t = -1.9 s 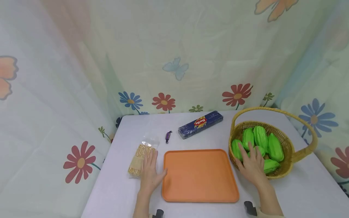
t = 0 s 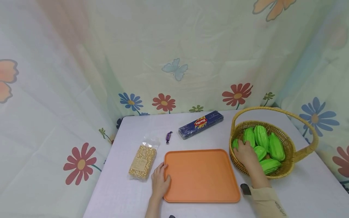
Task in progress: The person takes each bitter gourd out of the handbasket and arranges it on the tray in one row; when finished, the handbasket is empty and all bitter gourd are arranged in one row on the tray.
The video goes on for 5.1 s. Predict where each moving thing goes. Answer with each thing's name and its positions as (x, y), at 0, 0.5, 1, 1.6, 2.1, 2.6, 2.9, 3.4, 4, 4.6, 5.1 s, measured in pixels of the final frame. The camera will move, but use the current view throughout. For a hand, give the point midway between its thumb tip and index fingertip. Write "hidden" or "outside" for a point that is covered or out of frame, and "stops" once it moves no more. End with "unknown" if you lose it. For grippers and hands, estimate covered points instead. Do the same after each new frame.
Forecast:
green bitter gourd: (236, 147) (237, 147) (240, 146) (240, 148) (241, 144) (232, 147) (219, 150) (203, 158) (187, 169) (179, 171) (172, 174)
right hand: (245, 145) (245, 145) (248, 142) (251, 143) (255, 139) (245, 142) (231, 144) (213, 155) (197, 165) (188, 167) (185, 168)

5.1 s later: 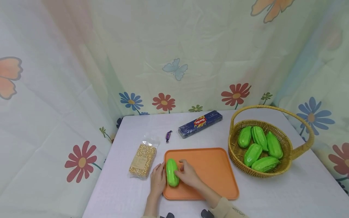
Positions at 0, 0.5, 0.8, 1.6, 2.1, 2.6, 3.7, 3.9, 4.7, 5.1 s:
right hand: (184, 166) (183, 169) (183, 169) (186, 169) (190, 168) (201, 158) unknown

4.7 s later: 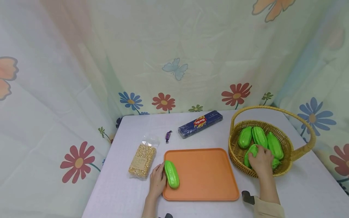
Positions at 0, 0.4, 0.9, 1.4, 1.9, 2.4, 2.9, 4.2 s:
green bitter gourd: (252, 156) (251, 155) (250, 154) (249, 153) (248, 153) (248, 153) (247, 153) (244, 150)
right hand: (262, 149) (261, 149) (259, 148) (258, 148) (257, 149) (257, 147) (256, 146) (254, 143)

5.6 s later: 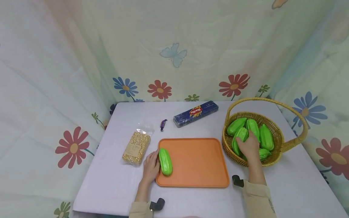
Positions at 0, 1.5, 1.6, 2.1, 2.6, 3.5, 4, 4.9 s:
green bitter gourd: (240, 140) (224, 138) (221, 139) (206, 146) (191, 156) (179, 161) (177, 162) (177, 163)
right hand: (252, 133) (236, 130) (232, 131) (215, 138) (199, 147) (188, 152) stops

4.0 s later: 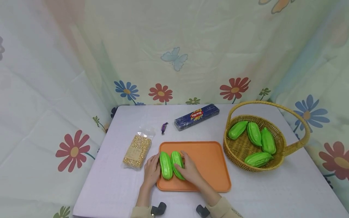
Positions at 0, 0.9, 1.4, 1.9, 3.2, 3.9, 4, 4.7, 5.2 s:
green bitter gourd: (238, 130) (238, 130) (238, 130) (238, 130) (238, 130) (237, 130) (237, 130) (233, 136) (233, 134)
right hand: (185, 158) (188, 156) (196, 146) (216, 130) (262, 116) (256, 121) (255, 121) (246, 126) (245, 124)

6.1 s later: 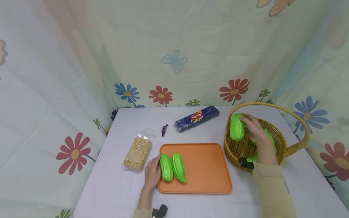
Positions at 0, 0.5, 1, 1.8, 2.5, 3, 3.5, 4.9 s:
green bitter gourd: (237, 127) (228, 136) (214, 148) (194, 164) (190, 166) stops
right hand: (250, 115) (240, 122) (222, 134) (202, 150) (197, 153) (200, 154) (201, 156) (235, 122)

